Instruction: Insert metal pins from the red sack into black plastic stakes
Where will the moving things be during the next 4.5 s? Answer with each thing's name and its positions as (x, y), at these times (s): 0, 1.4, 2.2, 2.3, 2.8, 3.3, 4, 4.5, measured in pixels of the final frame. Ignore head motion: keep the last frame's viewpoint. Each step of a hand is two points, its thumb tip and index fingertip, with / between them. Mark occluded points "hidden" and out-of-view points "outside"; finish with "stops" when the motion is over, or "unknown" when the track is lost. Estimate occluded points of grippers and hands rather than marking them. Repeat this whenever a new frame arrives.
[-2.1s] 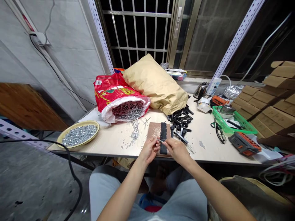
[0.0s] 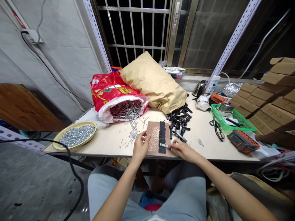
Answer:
black plastic stake with metal pin: (175, 148) outside hidden hidden hidden hidden hidden hidden
black plastic stake with metal pin: (181, 138) (181, 138) (180, 134) (179, 134) (158, 137) (160, 139) (178, 137) (169, 137)
left hand: (150, 138)/(148, 132) (153, 124)/(153, 124) (136, 131)/(137, 132) (135, 132)/(137, 132) (146, 132)/(143, 129) (151, 134)/(145, 127) (175, 155)/(179, 153) (165, 159)/(171, 154)
right hand: (173, 150)/(168, 149) (234, 187)/(228, 179) (185, 141)/(177, 141) (182, 141)/(173, 140) (153, 136)/(153, 137) (154, 137)/(156, 139) (172, 128)/(170, 128) (165, 136)/(163, 138)

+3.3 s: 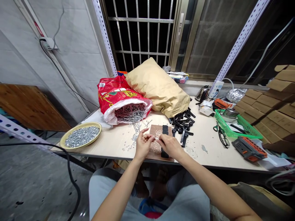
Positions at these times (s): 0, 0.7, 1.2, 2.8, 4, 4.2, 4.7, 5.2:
black plastic stake with metal pin: (163, 142) (181, 141) (172, 141) outside hidden hidden hidden hidden
black plastic stake with metal pin: (184, 141) (184, 141) (184, 141) (184, 141) (166, 138) (156, 139) (157, 138) (160, 140)
left hand: (154, 137)/(149, 130) (178, 159)/(182, 157) (168, 163)/(174, 157) (148, 125)/(148, 124) (139, 133)/(139, 134) (144, 133)/(142, 130) (144, 134)/(142, 129) (148, 134)/(144, 129)
right hand: (158, 139)/(160, 142) (175, 132)/(173, 132) (168, 140)/(166, 142) (244, 206)/(243, 206) (161, 136)/(158, 135) (151, 137)/(152, 139) (152, 137)/(153, 140) (153, 138)/(156, 140)

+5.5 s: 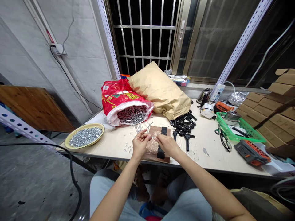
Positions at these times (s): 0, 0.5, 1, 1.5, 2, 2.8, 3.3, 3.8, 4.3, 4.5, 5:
black plastic stake with metal pin: (161, 141) (165, 142) (166, 144) (174, 132) (173, 141) (189, 168) hidden hidden hidden hidden hidden
black plastic stake with metal pin: (187, 143) (187, 143) (187, 143) (187, 143) (187, 143) (187, 143) (187, 143) (185, 142) (161, 146) (160, 146) (159, 149)
left hand: (151, 136)/(147, 130) (155, 138)/(153, 131) (156, 141)/(153, 130) (155, 143)/(152, 132) (150, 142)/(150, 137) (143, 141)/(143, 139) (128, 137)/(128, 136) (142, 140)/(143, 140) (148, 139)/(146, 137) (149, 141)/(148, 139) (150, 142)/(150, 141)
right hand: (156, 139)/(158, 142) (159, 142)/(161, 145) (161, 144)/(163, 145) (168, 131)/(169, 133) (167, 141)/(166, 143) (182, 169)/(183, 172) (198, 158)/(191, 154) (187, 148)/(181, 149) (156, 143)/(156, 144) (156, 143)/(157, 145) (156, 144)/(158, 147)

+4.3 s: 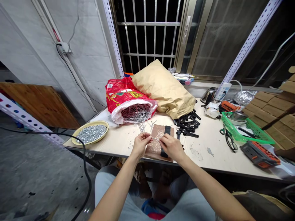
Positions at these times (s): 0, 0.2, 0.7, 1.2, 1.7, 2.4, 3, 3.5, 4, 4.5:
black plastic stake with metal pin: (168, 144) (168, 144) (168, 147) (171, 151) (174, 150) stops
left hand: (152, 137)/(150, 135) (153, 139)/(152, 137) (154, 140)/(154, 139) (156, 140)/(156, 141) (162, 144)/(162, 143) (161, 145)/(162, 145) (164, 144)/(164, 144) stops
right hand: (160, 141)/(160, 142) (160, 141)/(161, 143) (160, 142)/(161, 145) (167, 154)/(162, 144) (170, 151)/(165, 147) (169, 152)/(165, 150) (170, 148)/(169, 149) stops

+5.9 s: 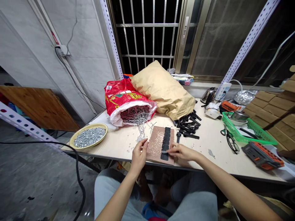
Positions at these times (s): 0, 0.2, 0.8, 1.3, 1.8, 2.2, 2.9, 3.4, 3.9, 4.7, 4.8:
black plastic stake with metal pin: (176, 153) (202, 159) outside hidden hidden hidden hidden hidden hidden hidden hidden
black plastic stake with metal pin: (178, 138) (178, 138) (178, 138) (178, 140) (176, 150) (171, 152) (172, 152) (172, 153) (179, 146) (198, 159) (226, 181)
left hand: (148, 144)/(148, 140) (144, 142)/(145, 139) (142, 142)/(142, 139) (140, 148)/(141, 148) (150, 143)/(147, 144) (154, 144)/(148, 141) (155, 145)/(149, 140) (156, 146)/(150, 139) (151, 145)/(147, 139) (146, 142)/(143, 139) (148, 143)/(145, 140)
right hand: (172, 152)/(167, 152) (196, 160)/(189, 158) (226, 178)/(219, 170) (180, 149)/(179, 152) (167, 146)/(167, 146) (160, 147)/(162, 149) (162, 148)/(163, 151) (162, 150)/(163, 151) (170, 145)/(172, 147) (190, 158)/(195, 162) (217, 182)/(223, 188)

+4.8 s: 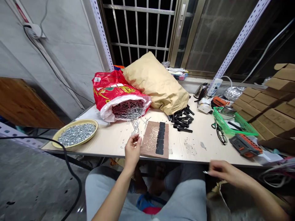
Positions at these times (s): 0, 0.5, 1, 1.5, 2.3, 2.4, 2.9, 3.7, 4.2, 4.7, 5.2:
bunch of black plastic stakes: (182, 122) (182, 122) (181, 121) (182, 117) (185, 117) (182, 115) (155, 122) (126, 131) (109, 133) (124, 133) (128, 133)
small bunch of metal pins: hidden hidden hidden hidden hidden hidden (146, 121) (146, 121) (142, 118) (134, 116) (131, 121)
left hand: (142, 139)/(140, 136) (172, 143)/(173, 142) (174, 124)/(174, 125) (175, 118)/(175, 115) (181, 122)/(182, 120) (183, 119)/(182, 119) (161, 125)/(158, 122) (136, 133)/(136, 131) (122, 134)/(118, 131) (131, 137)/(127, 129) (132, 138)/(130, 130)
right hand: (209, 173)/(214, 177) (204, 143)/(201, 140) (177, 133)/(175, 132) (192, 121)/(192, 124) (193, 119)/(192, 123) (190, 120)/(187, 121) (180, 124)/(177, 122) (139, 140)/(134, 133) (142, 119)/(141, 119) (131, 115)/(133, 117) (131, 120)/(130, 122)

